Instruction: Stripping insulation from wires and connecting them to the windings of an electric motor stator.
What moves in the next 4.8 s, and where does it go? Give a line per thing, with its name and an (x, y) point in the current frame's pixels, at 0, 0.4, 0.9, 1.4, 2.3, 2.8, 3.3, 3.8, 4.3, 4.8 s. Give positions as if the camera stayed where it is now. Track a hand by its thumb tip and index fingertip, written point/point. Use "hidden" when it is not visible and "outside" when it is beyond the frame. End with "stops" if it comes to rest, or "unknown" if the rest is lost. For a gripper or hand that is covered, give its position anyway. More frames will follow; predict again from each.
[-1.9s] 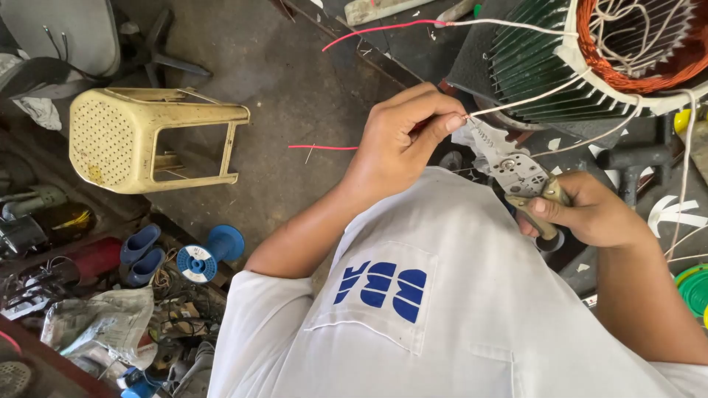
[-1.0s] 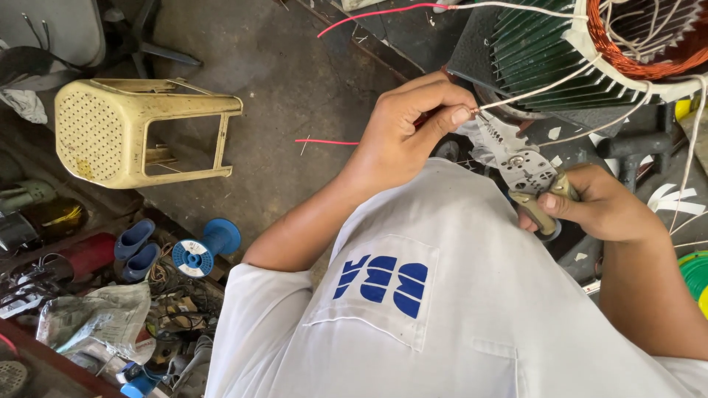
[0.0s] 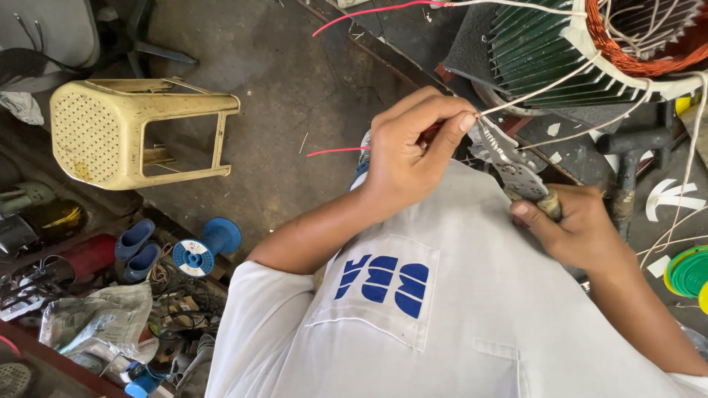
metal wire stripper pliers: (518, 175) (507, 181) (492, 183) (605, 271) (632, 311) (633, 306) (624, 305) stops
red insulated wire: (352, 149) (352, 151) (356, 150) (359, 120) (352, 149) (363, 156) (403, 131) (440, 108) (414, 121) (422, 162)
white stator lead wire: (542, 87) (540, 86) (542, 89) (516, 71) (505, 74) (513, 79) (518, 81) (522, 80) (518, 82) (528, 80)
left hand: (467, 115)/(476, 118) (463, 117)/(469, 118) (465, 116)/(471, 117) (464, 83)/(454, 98) (443, 94)/(445, 91) (456, 103)/(457, 103) (460, 112)/(459, 110) (427, 108)/(431, 105) (410, 101)/(416, 95) (464, 111)/(471, 109)
right hand: (516, 207)/(532, 224) (502, 216)/(542, 236) (493, 218)/(507, 239) (576, 286)/(566, 300) (614, 260)/(642, 252) (581, 292)/(601, 306) (617, 260)/(625, 259) (553, 203)/(557, 200) (509, 193)/(511, 187) (593, 280)/(601, 282)

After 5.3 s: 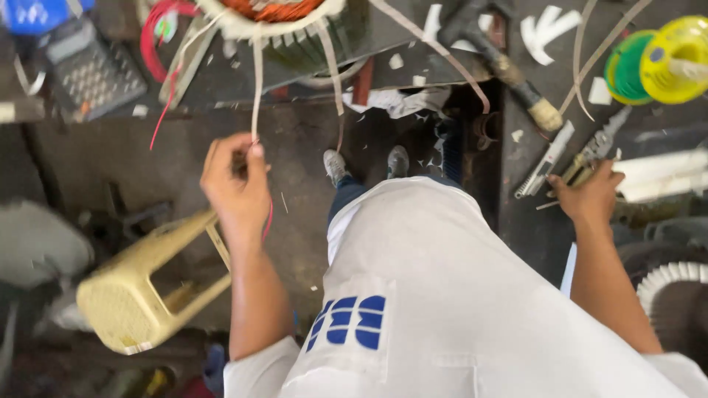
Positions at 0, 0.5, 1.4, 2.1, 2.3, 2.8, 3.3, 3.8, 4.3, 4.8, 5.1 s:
metal wire stripper pliers: (592, 153) (495, 173) (268, 131) (280, 133) (281, 133) (259, 112) (244, 112) (305, 139) (308, 139) (329, 133) (331, 134)
red insulated wire: (269, 219) (185, 251) (137, 229) (141, 234) (148, 236) (163, 260) (151, 245) (112, 231) (111, 231) (114, 233) (121, 232)
white stator lead wire: (258, 88) (252, 90) (224, 77) (221, 78) (224, 78) (242, 77) (226, 77) (203, 86) (199, 88) (194, 89) (200, 89)
left hand: (252, 149)/(258, 141) (200, 163)/(202, 160) (140, 137)/(150, 133) (143, 143)/(152, 145) (145, 143)/(155, 147) (179, 142)/(186, 145) (162, 140)/(167, 158) (125, 163)/(148, 160) (121, 163)/(144, 161) (118, 165)/(143, 165) (130, 163)/(153, 166)
right hand: (551, 176)/(594, 166) (466, 201)/(466, 199) (271, 150)/(277, 151) (277, 152)/(287, 153) (275, 153)/(287, 153) (234, 122)/(251, 119) (227, 104)/(217, 111) (292, 170)/(308, 167) (292, 170)/(313, 170) (313, 164)/(334, 161) (314, 164)/(336, 162)

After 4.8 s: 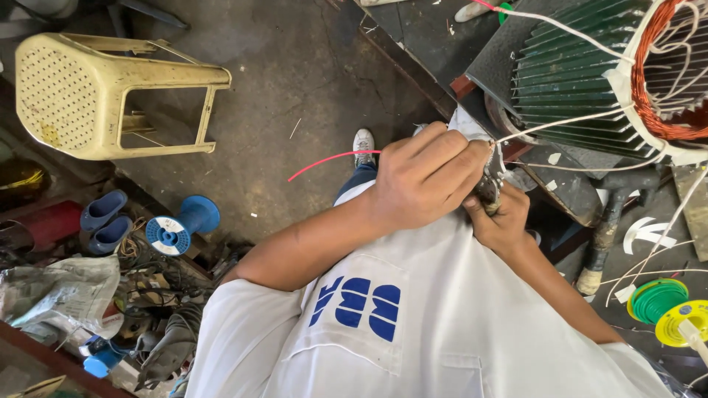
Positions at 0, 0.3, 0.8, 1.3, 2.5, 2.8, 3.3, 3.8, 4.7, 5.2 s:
metal wire stripper pliers: (490, 180) (489, 181) (484, 167) (486, 221) (593, 314) (579, 314) (579, 314) (579, 314) (579, 314) hidden
red insulated wire: (343, 155) (344, 157) (345, 161) (338, 155) (398, 147) (410, 146) (463, 130) (407, 125) (407, 125) (340, 203)
white stator lead wire: (559, 123) (557, 124) (559, 124) (533, 123) (546, 131) (557, 120) stops
left hand: (477, 145)/(478, 154) (481, 149)/(479, 160) (485, 143)/(486, 146) (490, 151)/(484, 165) (533, 196)/(524, 165) (488, 186)/(494, 174) (445, 163)/(464, 138) outside outside (496, 204)/(480, 200)
right hand: (470, 200)/(477, 207) (469, 200)/(478, 209) (467, 184)/(473, 197) (483, 252)/(492, 268) (579, 325)/(594, 333) (552, 262)/(554, 255) (538, 221)/(543, 209) (491, 264)/(490, 260) (478, 258)/(484, 250) (693, 291)/(686, 286)

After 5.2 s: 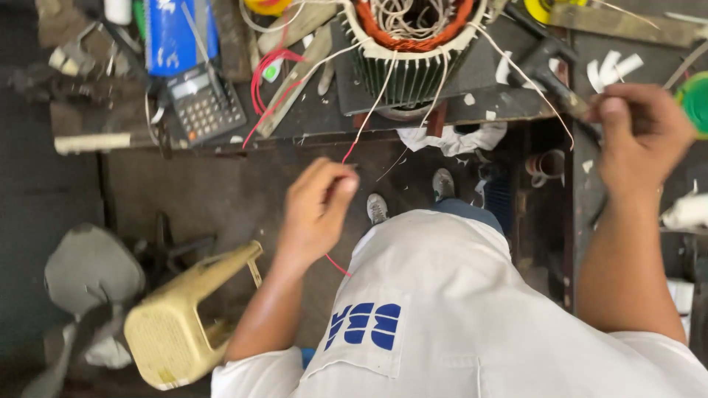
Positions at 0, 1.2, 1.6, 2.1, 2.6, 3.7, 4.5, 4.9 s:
red insulated wire: (335, 263) (396, 160) (435, 158) (413, 145) (413, 141) (435, 180) (430, 167) (412, 160)
thin bare wire strand: hidden (399, 184) (403, 179) (391, 183) (371, 211) (432, 167) stops
left hand: (351, 179)/(355, 184) (421, 177)/(411, 171) (449, 176)/(449, 168) (420, 173)/(429, 167) (427, 162)/(425, 159) (434, 173)/(434, 178) stops
right hand: (613, 93)/(607, 95) (429, 140)/(419, 143) (434, 124)/(424, 138) (434, 143)/(433, 144) (430, 149)/(435, 148) (436, 148)/(436, 162) (439, 144)/(436, 165) (436, 154)/(440, 163)

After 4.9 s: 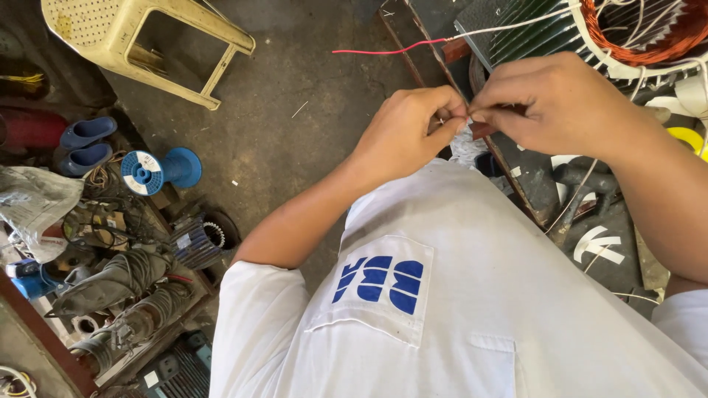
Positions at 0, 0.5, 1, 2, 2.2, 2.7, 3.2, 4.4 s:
red insulated wire: (442, 119) (456, 106) (359, 115) (407, 169) (416, 179) (375, 110) (385, 183) (394, 186)
thin bare wire strand: (468, 114) (464, 104) (375, 110) (376, 111) (472, 103) (377, 101) (477, 107) (481, 104)
left hand: (460, 123)/(459, 125) (448, 109)/(449, 115) (457, 112)/(460, 109) (461, 106)/(464, 107) (456, 108)/(456, 116) (470, 106)/(469, 109) (467, 108)/(462, 122) (469, 108)/(466, 119)
right hand: (483, 114)/(476, 123) (477, 101)/(474, 78) (479, 113)/(490, 116) (484, 104)/(484, 119) (484, 102)/(489, 88) (484, 108)/(501, 128) (497, 109)/(493, 101) (486, 102)/(500, 96)

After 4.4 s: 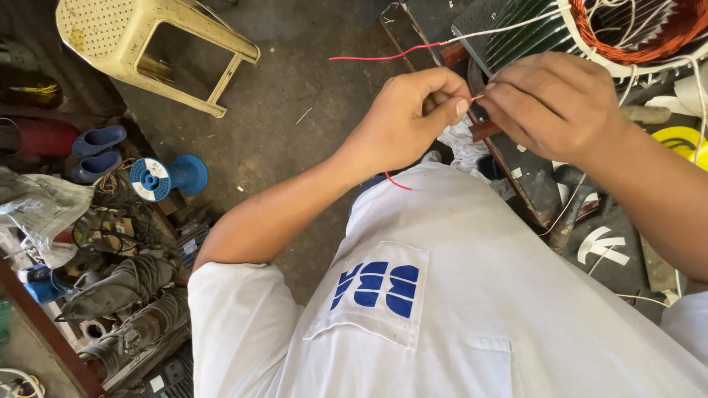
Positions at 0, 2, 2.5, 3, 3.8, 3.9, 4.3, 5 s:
red insulated wire: (393, 181) hidden hidden (455, 128) (471, 128) (470, 123) (462, 123) (390, 72)
white stator lead wire: hidden hidden hidden hidden hidden (487, 120) (536, 94) (591, 70)
thin bare wire strand: (476, 98) hidden hidden hidden (458, 60) (493, 44) (475, 133) hidden

